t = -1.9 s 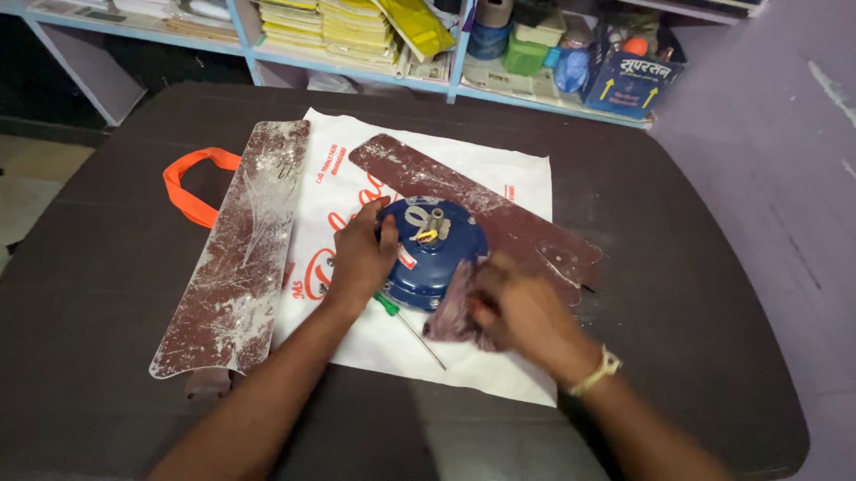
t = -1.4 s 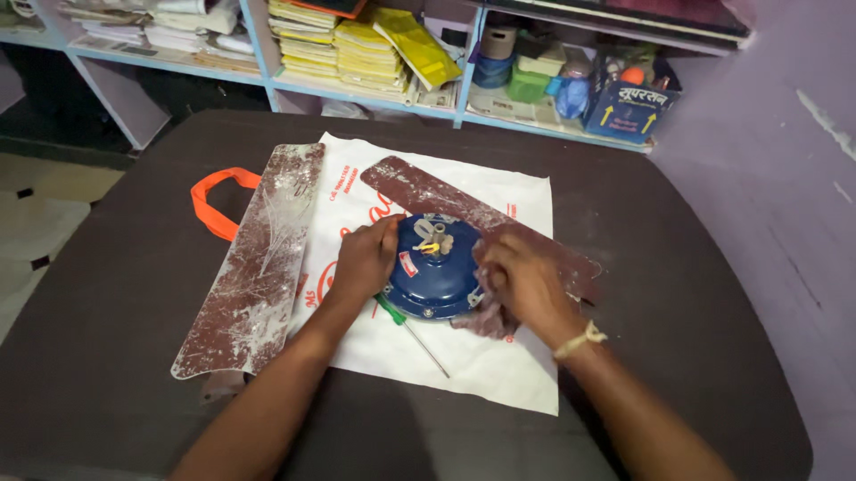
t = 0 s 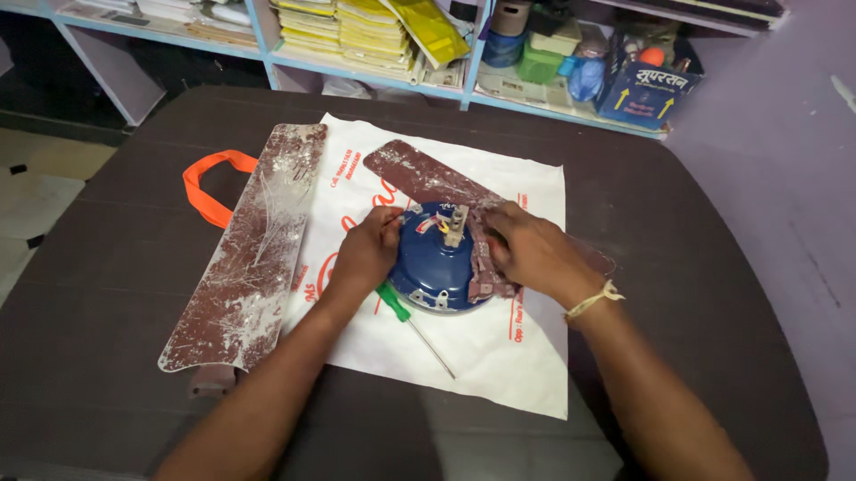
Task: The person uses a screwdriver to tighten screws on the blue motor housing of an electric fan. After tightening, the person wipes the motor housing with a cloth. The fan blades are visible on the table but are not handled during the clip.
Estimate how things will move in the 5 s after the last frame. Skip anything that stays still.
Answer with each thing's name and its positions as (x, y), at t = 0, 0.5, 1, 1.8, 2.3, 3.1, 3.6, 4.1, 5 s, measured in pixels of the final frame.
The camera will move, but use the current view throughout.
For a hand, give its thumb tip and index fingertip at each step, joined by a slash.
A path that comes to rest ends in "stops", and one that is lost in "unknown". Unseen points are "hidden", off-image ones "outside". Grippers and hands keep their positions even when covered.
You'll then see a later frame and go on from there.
maroon checkered cloth: (487, 261) (486, 321) (507, 251) (489, 252) (515, 305) (513, 273) (496, 254) (483, 266) (487, 303)
left hand: (395, 220)/(397, 210) (398, 216)/(405, 209) (411, 222)/(409, 210) (405, 227)/(411, 211) (401, 224)/(403, 209) (414, 229)/(398, 203) (405, 220)/(412, 207) (407, 227)/(415, 209) (409, 223)/(401, 193)
right hand: (492, 239)/(487, 220) (501, 301)/(487, 283) (501, 231)/(492, 215) (488, 229)/(491, 214) (515, 282)/(505, 274) (514, 255)/(514, 244) (500, 224)/(499, 217) (493, 269)/(492, 249) (496, 281)/(477, 271)

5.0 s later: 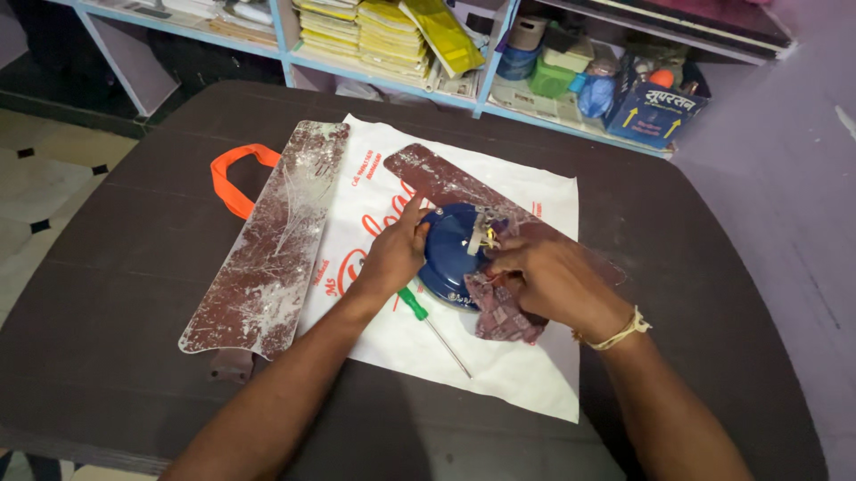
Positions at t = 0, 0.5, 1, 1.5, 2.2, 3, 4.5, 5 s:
blue fan motor housing: (469, 257) (466, 254) (476, 254) (471, 257) (496, 250) (491, 255) (484, 252) (493, 251)
maroon checkered cloth: (503, 306) (484, 267) (463, 287) (523, 250) (480, 334) (526, 244) (516, 257) (526, 233)
left hand: (427, 224)/(420, 194) (419, 228)/(423, 205) (430, 245)/(458, 227) (427, 223)/(423, 205) (469, 241)/(468, 213) (504, 251)/(491, 222) (500, 237)/(490, 209) (503, 239)/(488, 207)
right hand: (512, 284)/(495, 274) (503, 256)/(504, 241) (445, 305)/(444, 280) (518, 232)/(517, 217) (474, 305)/(468, 293) (525, 223)/(522, 206) (509, 237)/(504, 197) (523, 230)/(533, 227)

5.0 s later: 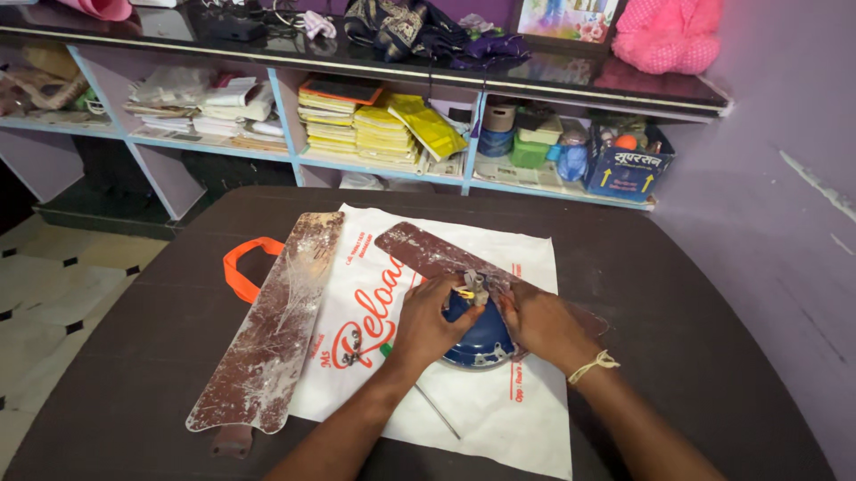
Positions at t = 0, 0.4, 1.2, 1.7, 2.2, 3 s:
blue fan motor housing: (473, 322) (478, 321) (463, 332) (456, 350) (457, 350) (479, 355)
maroon checkered cloth: (506, 302) (517, 365) (488, 281) (448, 283) (516, 360) (491, 312)
left hand: (481, 310)/(465, 282) (481, 313)/(468, 288) (439, 300)/(459, 285) (419, 296)/(417, 265) (414, 289)/(415, 271) (499, 328)/(477, 282)
right hand: (501, 300)/(512, 296) (510, 362)/(514, 331) (484, 278)/(490, 281) (475, 295)/(465, 261) (510, 341)/(486, 302) (506, 324)/(486, 289)

